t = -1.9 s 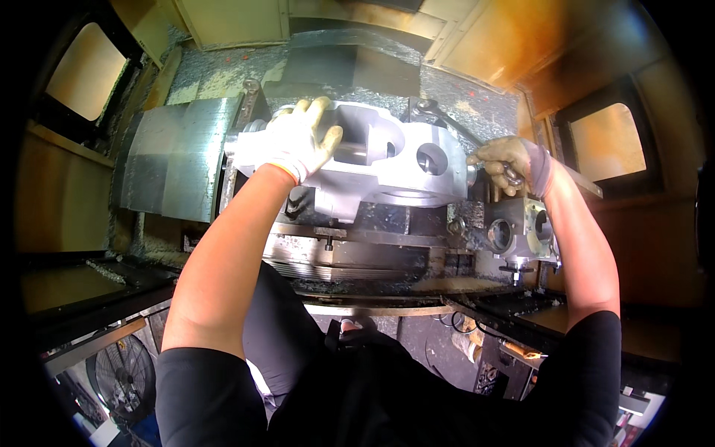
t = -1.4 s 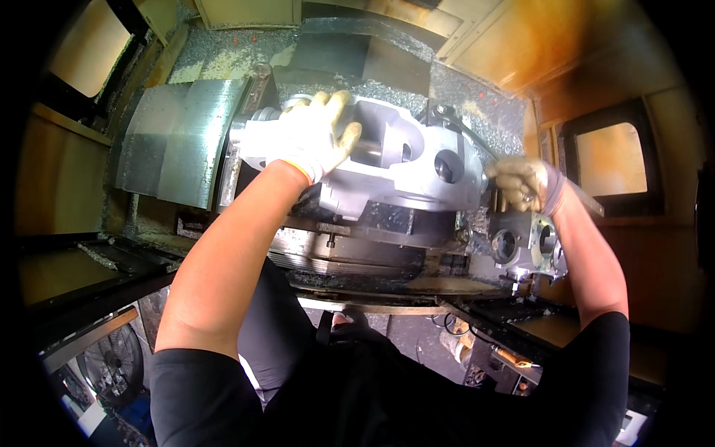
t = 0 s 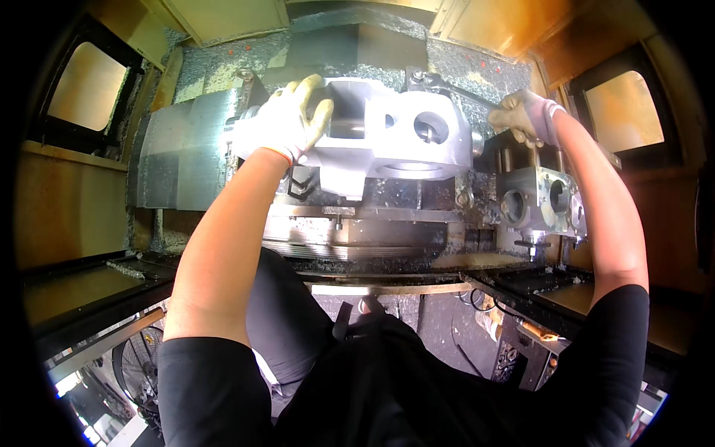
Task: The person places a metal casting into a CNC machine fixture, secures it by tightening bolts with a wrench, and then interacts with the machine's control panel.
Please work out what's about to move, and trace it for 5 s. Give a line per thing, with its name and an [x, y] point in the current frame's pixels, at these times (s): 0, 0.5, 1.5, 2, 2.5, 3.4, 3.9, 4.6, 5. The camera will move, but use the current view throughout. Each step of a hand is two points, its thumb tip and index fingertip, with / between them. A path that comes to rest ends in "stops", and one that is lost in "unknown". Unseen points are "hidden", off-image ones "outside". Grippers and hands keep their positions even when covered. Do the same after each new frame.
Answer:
long steel wrench: [474, 98] [466, 92] [471, 93] [470, 97] [483, 105] [288, 230] [252, 243] [302, 226] [276, 238]
right hand: [492, 121]/[503, 130] [476, 106]/[495, 122] [475, 106]/[510, 117] [473, 110]/[505, 122] [489, 148]/[495, 159] [280, 245]/[276, 267] [226, 262]/[229, 289] [301, 245]/[321, 271] [254, 254]/[260, 279]

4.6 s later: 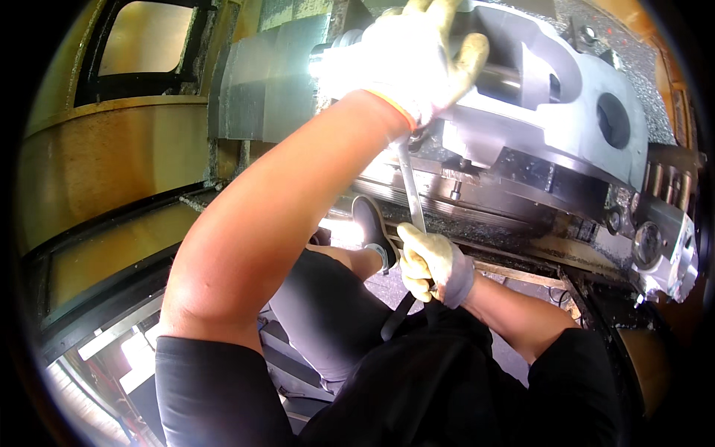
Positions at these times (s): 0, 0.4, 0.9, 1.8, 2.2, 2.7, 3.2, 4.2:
long steel wrench: [413, 201] [376, 206] [506, 255] [637, 89] [642, 91] [641, 93] [665, 211] [372, 197]
right hand: [408, 225]/[427, 264] [346, 224]/[349, 254] [503, 303]/[510, 300] [650, 127]/[662, 124] [652, 119]/[669, 129] [648, 124]/[666, 149] [630, 289]/[617, 280] [343, 219]/[340, 250]

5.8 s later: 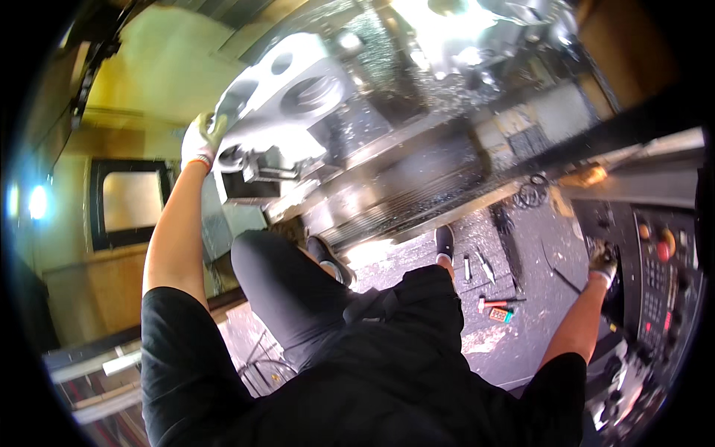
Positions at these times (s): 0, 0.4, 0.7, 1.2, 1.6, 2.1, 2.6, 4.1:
left hand: [230, 119]/[220, 118] [242, 195]/[240, 212] [298, 220]/[294, 225] [312, 244]/[312, 249] [327, 191]/[333, 192] [334, 187]/[343, 193] [316, 187]/[313, 192] [251, 165]/[247, 170]
right hand: [602, 255]/[605, 245] [529, 248]/[529, 245] [396, 89]/[403, 83] [362, 68]/[363, 75] [394, 70]/[395, 62] [369, 73]/[371, 62] [284, 44]/[300, 33] [312, 38]/[320, 27]

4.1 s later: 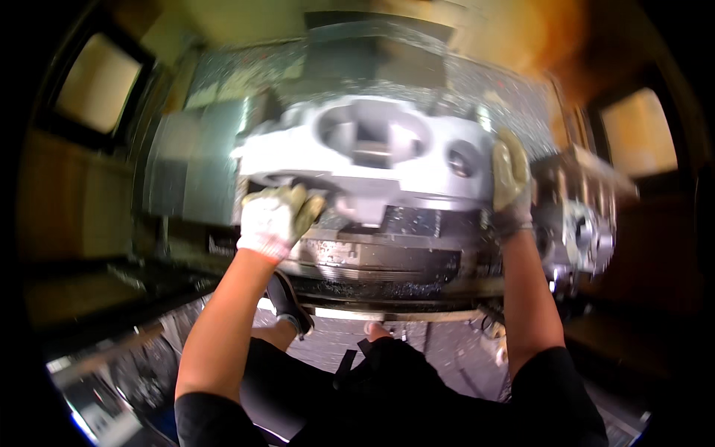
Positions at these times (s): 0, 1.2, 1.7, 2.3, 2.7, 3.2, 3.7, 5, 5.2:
left hand: [323, 202]/[306, 197] [425, 175]/[438, 133] [430, 175]/[442, 132] [440, 174]/[439, 130] [432, 166]/[426, 130] [300, 193]/[289, 184] [348, 195]/[332, 179] [255, 313]/[247, 309] [244, 329]/[239, 331]
right hand: [505, 150]/[507, 136] [401, 271]/[395, 265] [338, 248]/[331, 248] [444, 92]/[453, 85] [453, 94]/[459, 84] [457, 361]/[457, 356] [458, 368]/[455, 365] [435, 377]/[429, 377] [437, 396]/[432, 395]

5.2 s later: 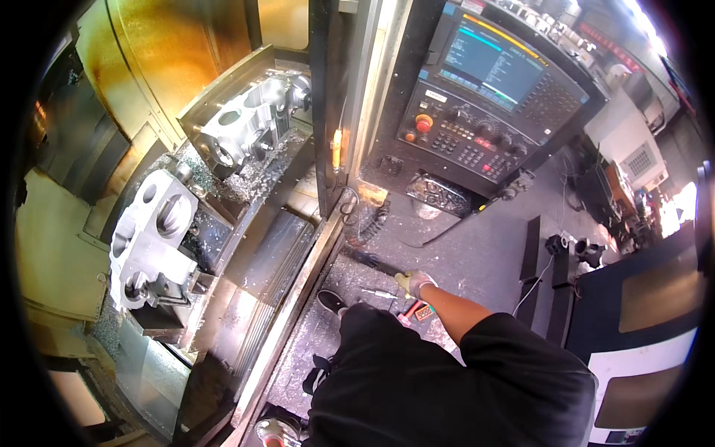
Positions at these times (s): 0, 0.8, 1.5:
left hand: [276, 419]/[278, 425] [261, 391]/[268, 399] [291, 434]/[309, 439]
right hand: [396, 278]/[400, 283] [405, 149]/[396, 154] [415, 154]/[398, 149]

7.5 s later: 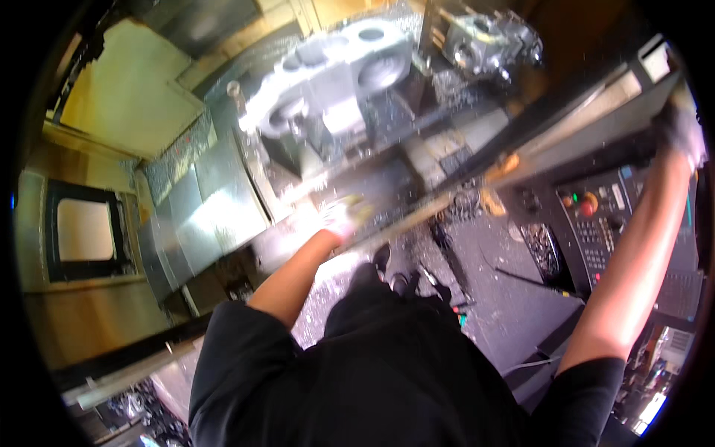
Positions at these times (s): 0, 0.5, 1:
left hand: [368, 211]/[359, 198] [133, 366]/[133, 367] [114, 358]/[122, 354]

